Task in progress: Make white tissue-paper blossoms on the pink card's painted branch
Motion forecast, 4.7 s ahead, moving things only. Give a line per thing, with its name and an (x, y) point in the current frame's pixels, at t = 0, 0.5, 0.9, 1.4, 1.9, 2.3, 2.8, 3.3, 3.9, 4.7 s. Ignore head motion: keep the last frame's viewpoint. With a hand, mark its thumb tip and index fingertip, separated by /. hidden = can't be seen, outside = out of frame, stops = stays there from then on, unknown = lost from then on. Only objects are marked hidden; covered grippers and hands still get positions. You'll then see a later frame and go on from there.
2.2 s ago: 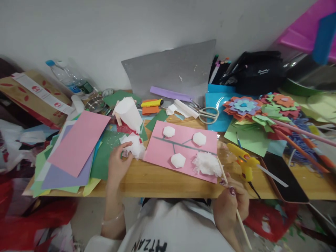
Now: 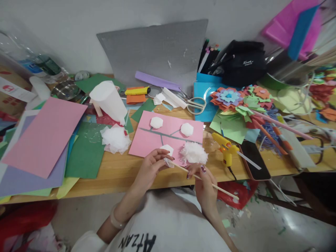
long wooden stick: (203, 180) (203, 183) (208, 184) (208, 184) (223, 175) (221, 177) (224, 178) (210, 167) (192, 151) (235, 179)
small white tissue square: (169, 162) (169, 159) (171, 164) (173, 162) (189, 151) (194, 156) (194, 155) (189, 154) (180, 153) hidden
left hand: (170, 160)/(167, 154) (170, 160)/(166, 152) (172, 162)/(167, 152) (174, 163)/(168, 153) (183, 161)/(178, 151) (186, 157)/(185, 147) (182, 155)/(183, 145) (181, 156)/(183, 146) (175, 163)/(181, 160) (165, 164)/(173, 162)
right hand: (202, 168)/(191, 178) (202, 171)/(191, 179) (209, 170)/(196, 181) (209, 172)/(196, 180) (222, 163)/(209, 171) (216, 163)/(207, 172) (217, 163)/(208, 172) (203, 153)/(198, 163) (184, 140)/(187, 154) (241, 166)/(218, 171)

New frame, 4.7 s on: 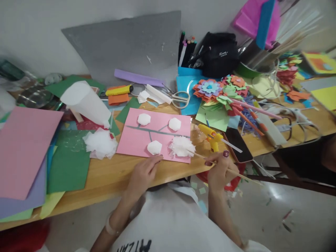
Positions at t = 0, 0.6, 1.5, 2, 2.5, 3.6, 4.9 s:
long wooden stick: (220, 166) (216, 168) (217, 175) (218, 178) (217, 182) (204, 169) (194, 175)
small white tissue square: hidden hidden hidden (81, 134) (162, 160) (184, 150) (174, 149)
left hand: (155, 162)/(164, 159) (87, 150)/(82, 147) (90, 135)/(92, 133) (89, 130)/(86, 131) (160, 151)/(154, 148) (158, 153)/(166, 147) (162, 161)/(170, 156)
right hand: (224, 153)/(205, 161) (216, 157)/(202, 163) (211, 162)/(200, 168) (213, 165)/(202, 171) (218, 171)/(202, 177) (200, 156)/(191, 162) (189, 162)/(184, 168)

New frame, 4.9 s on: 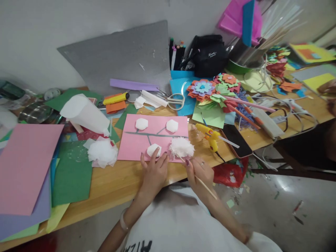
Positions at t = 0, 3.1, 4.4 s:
long wooden stick: (194, 175) (219, 180) (211, 169)
small white tissue square: hidden (120, 156) (172, 159)
left hand: (163, 164)/(171, 158) (119, 159)/(112, 151) (172, 160)/(169, 149)
right hand: (189, 162)/(185, 169) (213, 167)/(199, 174) (215, 157)/(201, 170)

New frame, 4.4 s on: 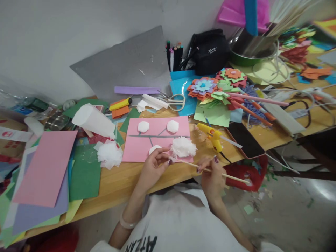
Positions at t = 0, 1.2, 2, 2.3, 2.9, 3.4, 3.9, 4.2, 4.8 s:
long wooden stick: (210, 171) (221, 173) (215, 164) (210, 167) (201, 167) (185, 151) (206, 161) (213, 163) (208, 165)
small white tissue square: (171, 160) (191, 153) (192, 148) (187, 150) (181, 151) (176, 151) hidden hidden hidden
left hand: (171, 161)/(168, 151) (173, 157)/(168, 151) (176, 150)/(176, 143) (175, 150)/(176, 143) (174, 153)/(175, 147) (167, 167)/(173, 159) (166, 166)/(173, 160) (149, 164)/(150, 159) (135, 159)/(138, 157)
right hand: (214, 158)/(200, 172) (218, 160)/(202, 168) (212, 152)/(200, 160) (207, 156)/(196, 164) (197, 156)/(191, 164) (180, 142)/(181, 153) (195, 149)/(190, 160) (212, 150)/(201, 165) (203, 153)/(198, 167)

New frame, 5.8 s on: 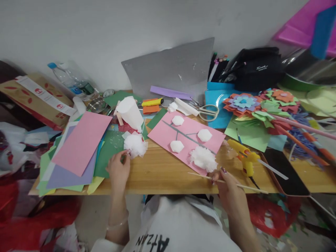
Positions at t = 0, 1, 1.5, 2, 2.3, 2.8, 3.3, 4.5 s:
long wooden stick: (226, 183) (223, 180) (224, 176) (225, 179) (226, 180) (223, 179) (231, 185) (216, 177)
small white tissue square: (128, 153) (183, 164) (187, 164) (186, 160) (188, 162) (186, 166) (198, 169) (194, 165)
left hand: (127, 155)/(127, 152) (184, 163)/(180, 155) (186, 163)/(184, 154) (185, 161)/(185, 156) (188, 167)/(185, 156) (185, 167)/(183, 156) (180, 166)/(176, 159) (183, 156)/(185, 149)
right hand: (222, 169)/(215, 182) (226, 169)/(216, 181) (228, 165)/(218, 177) (227, 167)/(215, 178) (229, 169)/(216, 178) (226, 169)/(214, 180) (229, 172)/(213, 181) (208, 162)/(199, 171)

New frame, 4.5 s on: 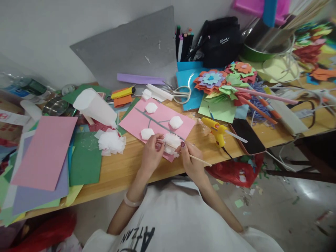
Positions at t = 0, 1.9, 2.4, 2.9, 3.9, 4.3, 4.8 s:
long wooden stick: (191, 156) hidden hidden (212, 167) (190, 150) (194, 149) (190, 151)
small white tissue square: hidden hidden (108, 146) (117, 146) (158, 149) stops
left hand: (162, 143)/(163, 137) (108, 146)/(106, 144) (110, 145)/(110, 145) (114, 145)/(112, 146) (155, 145)/(159, 147) (156, 150)/(157, 146) (159, 151)/(160, 146)

